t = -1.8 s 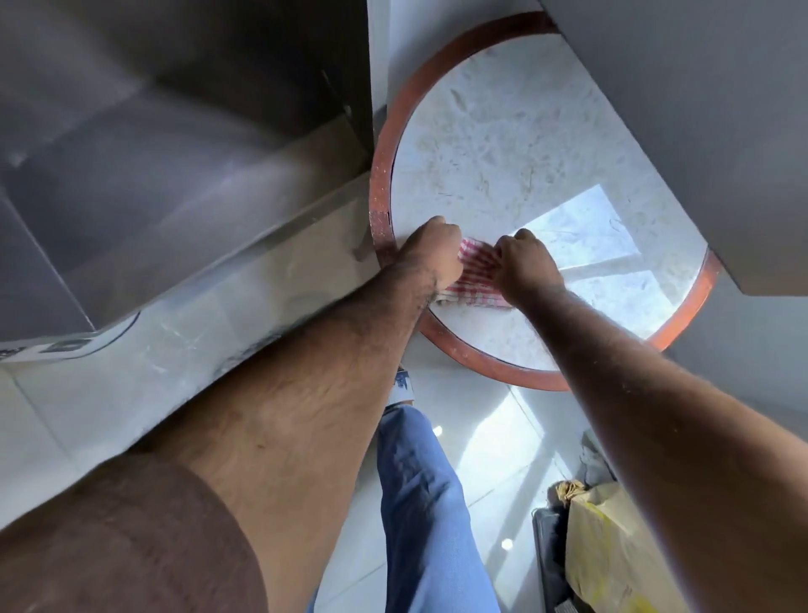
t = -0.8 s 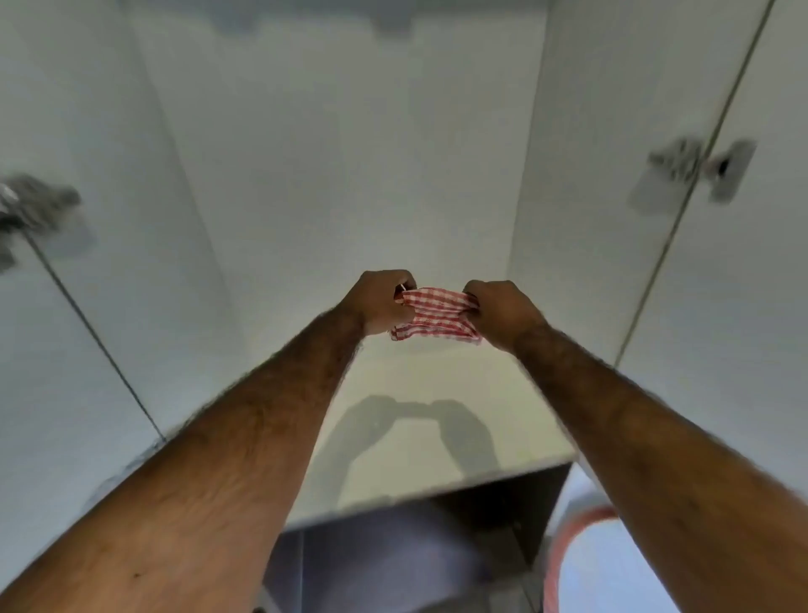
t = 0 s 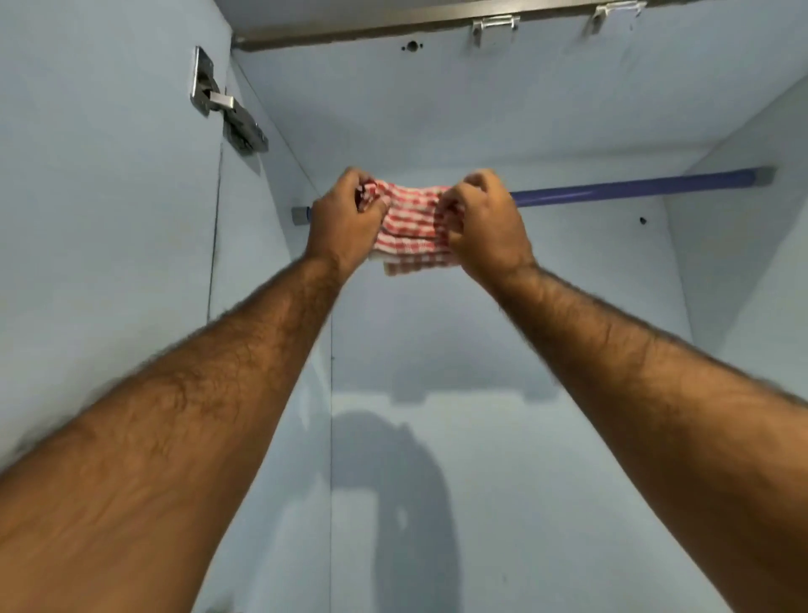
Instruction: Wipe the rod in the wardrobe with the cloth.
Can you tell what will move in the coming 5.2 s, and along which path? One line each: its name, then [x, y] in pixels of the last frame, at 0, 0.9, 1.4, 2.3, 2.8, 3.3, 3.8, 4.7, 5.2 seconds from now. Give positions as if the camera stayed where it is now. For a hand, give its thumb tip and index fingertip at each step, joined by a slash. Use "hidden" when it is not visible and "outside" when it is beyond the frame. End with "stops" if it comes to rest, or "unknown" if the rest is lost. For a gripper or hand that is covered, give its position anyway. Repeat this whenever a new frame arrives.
red and white checked cloth: [414, 227] [398, 203] [431, 207] [701, 183] [697, 183] [493, 199] [392, 208] [389, 260] [504, 520]
left hand: [385, 200]/[374, 188] [359, 180]/[349, 191] [341, 196]/[334, 211] [337, 193]/[323, 197] [351, 204]/[341, 194] [344, 201]/[339, 199] [350, 186]/[354, 222] [354, 229]/[340, 225] [468, 520]/[471, 517]
right hand: [457, 222]/[451, 209] [375, 204]/[384, 207] [415, 201]/[423, 197] [713, 170]/[710, 172] [694, 173]/[692, 174] [472, 199]/[477, 189] [366, 212]/[372, 200] [403, 254]/[410, 259] [534, 501]/[526, 497]

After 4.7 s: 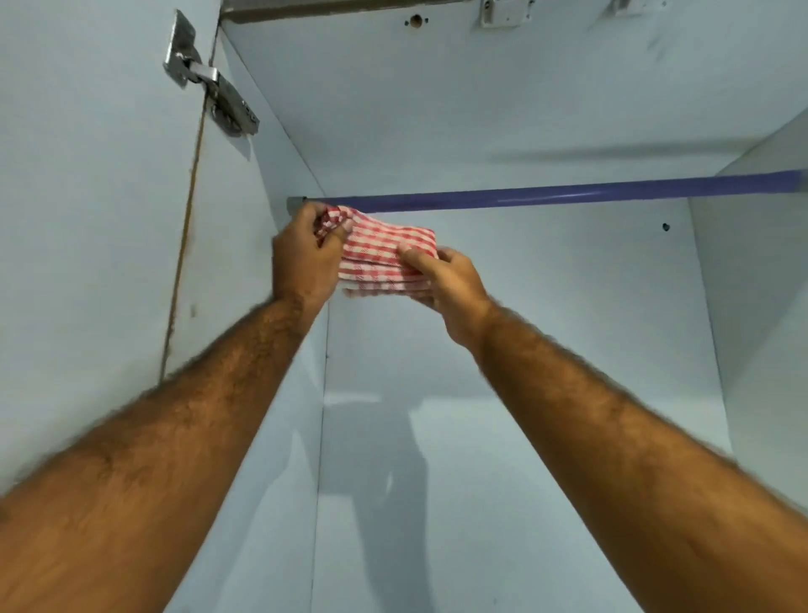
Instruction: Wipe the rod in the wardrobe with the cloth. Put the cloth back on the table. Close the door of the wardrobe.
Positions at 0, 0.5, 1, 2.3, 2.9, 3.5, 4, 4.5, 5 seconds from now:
red and white checked cloth: [384, 254] [494, 548] outside hidden hidden hidden hidden hidden hidden
left hand: [347, 219]/[333, 214] [454, 544]/[458, 540] outside unknown
right hand: [399, 249]/[408, 254] [528, 529]/[520, 522] outside unknown

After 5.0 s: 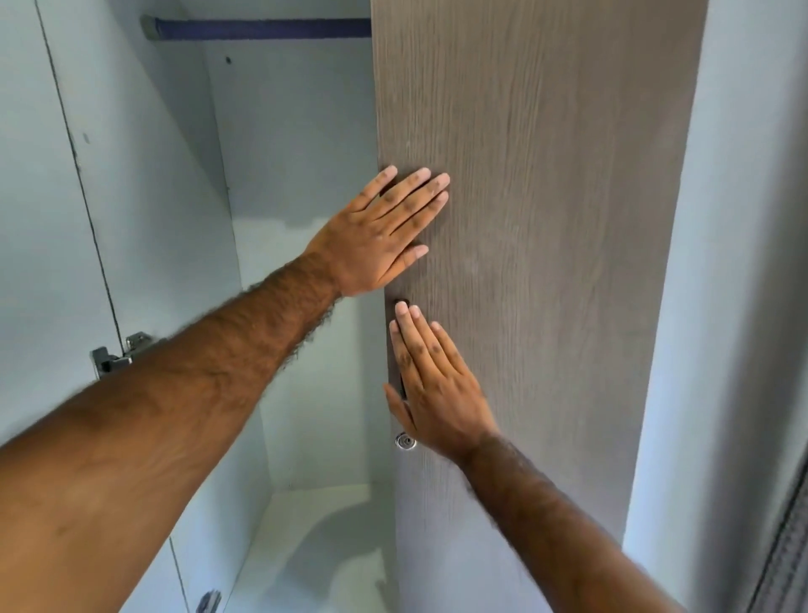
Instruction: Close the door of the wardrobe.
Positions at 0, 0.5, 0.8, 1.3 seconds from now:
wood-grain wardrobe door with lock: [524, 291] [527, 282] [457, 245] [457, 245]
left hand: [426, 241]/[441, 186] [427, 243]/[435, 186] [76, 239]/outside outside
right hand: [390, 375]/[402, 320] [392, 370]/[405, 313] [226, 320]/[227, 240] unknown

